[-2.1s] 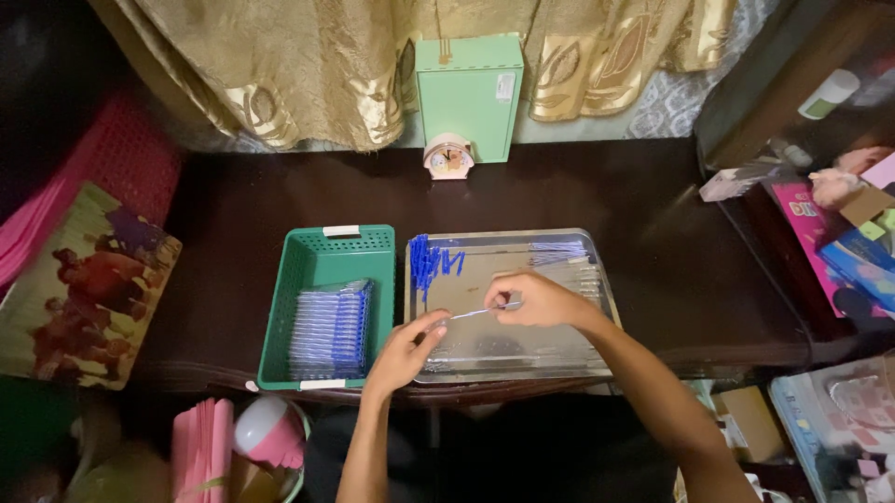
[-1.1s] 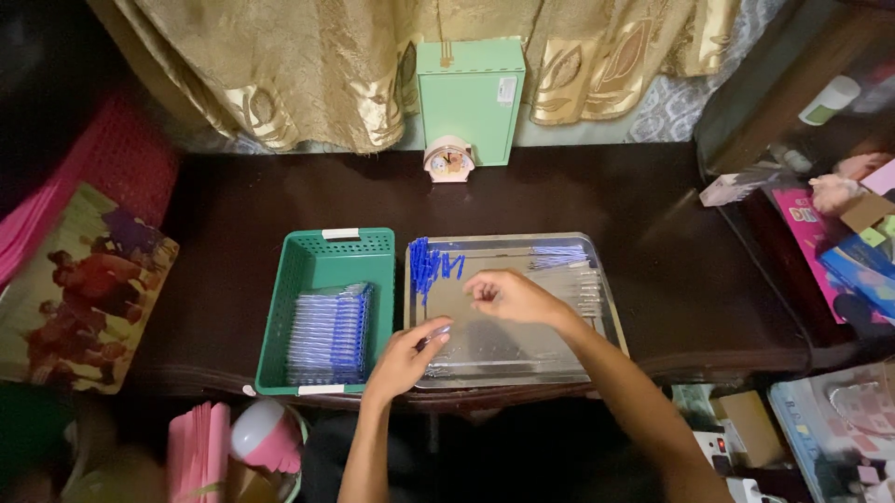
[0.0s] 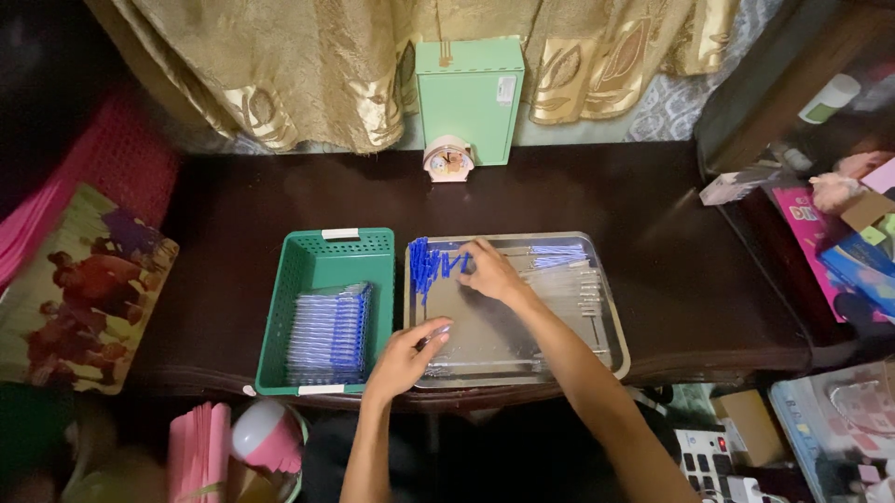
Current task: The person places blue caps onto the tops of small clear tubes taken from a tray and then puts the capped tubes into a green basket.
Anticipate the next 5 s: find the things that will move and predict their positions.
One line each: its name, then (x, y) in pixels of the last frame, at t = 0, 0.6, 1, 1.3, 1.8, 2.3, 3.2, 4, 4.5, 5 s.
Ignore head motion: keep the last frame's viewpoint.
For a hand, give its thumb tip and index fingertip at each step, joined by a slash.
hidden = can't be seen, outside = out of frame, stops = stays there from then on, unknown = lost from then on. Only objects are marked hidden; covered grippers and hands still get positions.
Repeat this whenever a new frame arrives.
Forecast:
clear plastic tube: (431, 337) (432, 337) (431, 338) (432, 338) (432, 337) (435, 334) (436, 333) (382, 319) hidden hidden
blue cap: (463, 264) (454, 276) (457, 278) (467, 277) (477, 305) (468, 315) (454, 325) (409, 316) hidden hidden
left hand: (443, 343)/(451, 325) (444, 342)/(452, 325) (444, 343)/(453, 323) (444, 342)/(452, 325) (445, 344)/(453, 324) (445, 342)/(454, 322) (448, 339)/(450, 327) (375, 332)/(388, 324) (323, 323)/(328, 309) (328, 315)/(330, 305)
right hand: (462, 280)/(459, 253) (459, 289)/(458, 272) (458, 290)/(454, 278) (470, 292)/(464, 274) (477, 303)/(474, 290) (476, 310)/(473, 300) (460, 327)/(452, 309) (498, 346)/(494, 324) (545, 364)/(538, 344) (548, 368)/(541, 352)

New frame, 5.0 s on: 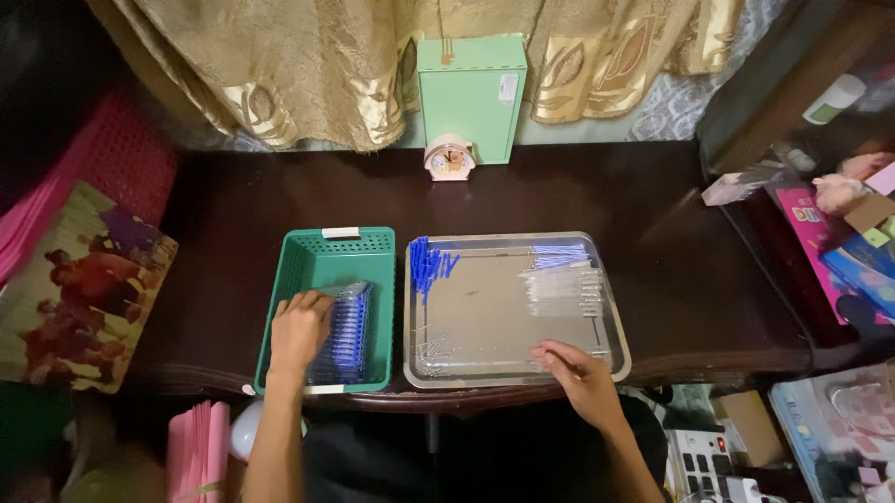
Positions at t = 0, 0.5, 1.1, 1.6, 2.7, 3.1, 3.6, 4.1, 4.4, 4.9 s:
clear plastic tube: hidden hidden hidden hidden hidden (490, 299) (419, 317) (426, 325) (429, 326) (434, 328)
left hand: (327, 309)/(328, 299) (324, 310)/(328, 300) (319, 313)/(325, 301) (382, 286)/(396, 268) (566, 325)/(566, 314) (477, 313)/(484, 281) (429, 324)/(435, 304) (433, 331)/(446, 310) (435, 331)/(451, 311) (445, 337)/(454, 312)
right hand: (546, 361)/(539, 346) (548, 363)/(540, 351) (555, 363)/(546, 353) (595, 352)/(589, 339) (637, 359)/(627, 349) (538, 361)/(535, 348) (459, 359)/(458, 349) (462, 356)/(463, 353) (471, 337)/(462, 332) (466, 307)/(464, 297)

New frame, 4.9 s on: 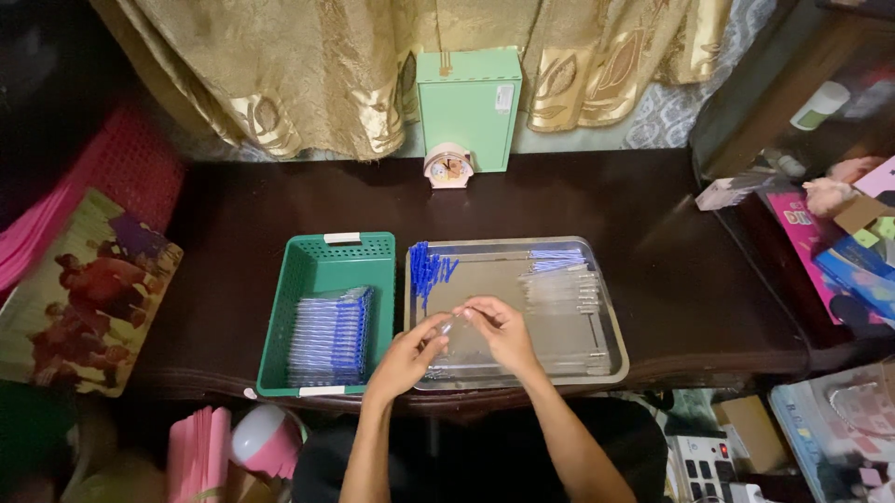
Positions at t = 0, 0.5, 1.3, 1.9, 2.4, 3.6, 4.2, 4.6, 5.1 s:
right hand: (465, 313)/(463, 304) (461, 321)/(455, 311) (475, 302)/(465, 287) (566, 244)/(566, 243) (569, 244)/(570, 243) (566, 247)/(565, 250) (563, 244)/(563, 253) (565, 247)/(566, 253) (531, 260)/(529, 254)

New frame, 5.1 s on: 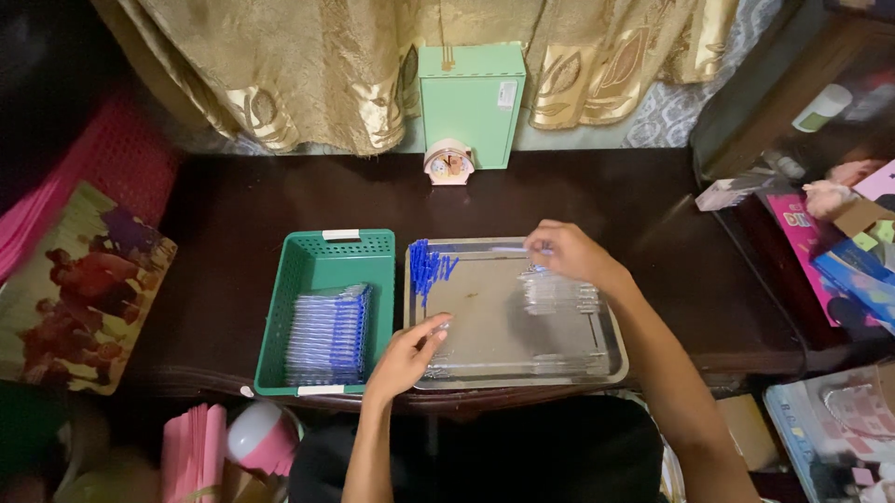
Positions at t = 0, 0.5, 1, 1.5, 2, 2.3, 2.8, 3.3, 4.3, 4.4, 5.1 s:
thin pen refill: (522, 250) (491, 308) (477, 315) hidden hidden hidden hidden hidden hidden hidden hidden
blue cap: hidden hidden hidden hidden hidden hidden hidden (457, 275) (461, 282) (466, 294) (468, 323)
right hand: (534, 259)/(532, 254) (504, 314)/(500, 310) (495, 318)/(492, 315) (486, 310)/(472, 290) (467, 275)/(464, 268) (460, 269)/(455, 267) (454, 270)/(452, 270) (463, 271)/(464, 273) (463, 284)/(452, 280) (468, 299)/(456, 294) (471, 328)/(462, 322)

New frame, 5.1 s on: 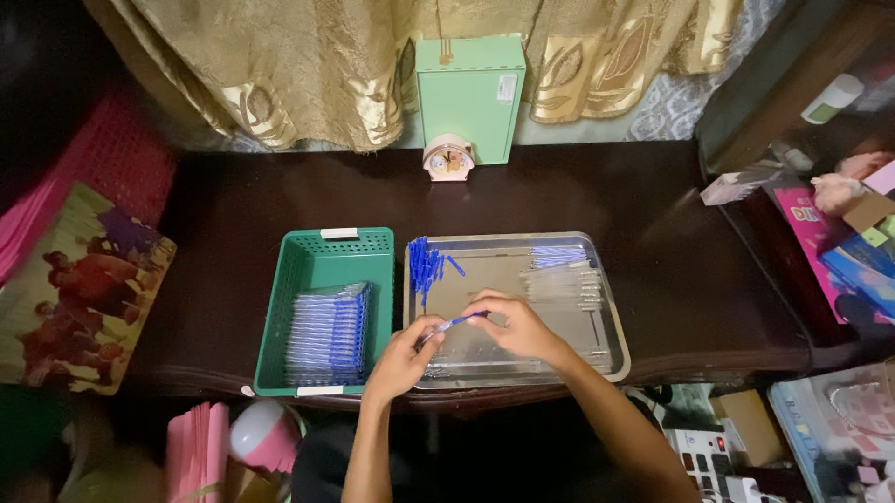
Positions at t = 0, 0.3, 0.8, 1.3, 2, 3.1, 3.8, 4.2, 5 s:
clear plastic tube: (431, 334) (431, 334) (433, 334) (433, 335) (388, 324) hidden hidden hidden hidden
blue cap: (468, 317) (467, 319) (456, 321) (447, 328) (410, 316) hidden hidden hidden hidden
left hand: (441, 341)/(449, 326) (442, 340)/(450, 327) (442, 340)/(452, 327) (443, 342)/(452, 330) (384, 336)/(397, 325) (323, 322)/(327, 306) (319, 323)/(327, 303) (319, 322)/(326, 305) (345, 266)/(343, 263)
right hand: (471, 323)/(462, 316) (470, 322)/(461, 317) (470, 321)/(457, 317) (471, 334)/(439, 313) (516, 346)/(502, 319) (601, 354)/(593, 335) (602, 358)/(595, 346) (600, 361)/(594, 349) (624, 369)/(617, 357)

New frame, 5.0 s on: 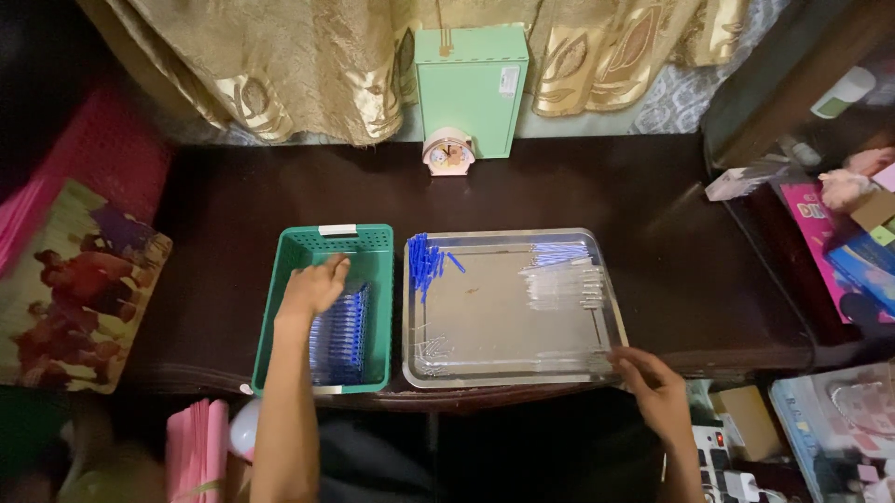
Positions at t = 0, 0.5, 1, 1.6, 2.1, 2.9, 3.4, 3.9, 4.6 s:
clear plastic tube: hidden hidden hidden hidden (522, 336) (433, 334) (425, 337) (420, 333) (431, 342)
left hand: (343, 261)/(341, 258) (348, 266)/(346, 264) (476, 294)/(489, 285) (569, 342)/(563, 339) (506, 345)/(517, 336) (438, 340)/(445, 324) (433, 340)/(434, 326) (425, 338)/(429, 325) (441, 349)/(445, 334)
right hand: (624, 366)/(617, 353) (635, 372)/(631, 359) (638, 379)/(635, 366) (650, 386)/(650, 372) (563, 373)/(558, 358) (452, 379)/(450, 367) (448, 378)/(448, 371) (450, 379)/(448, 375) (471, 340)/(460, 335)

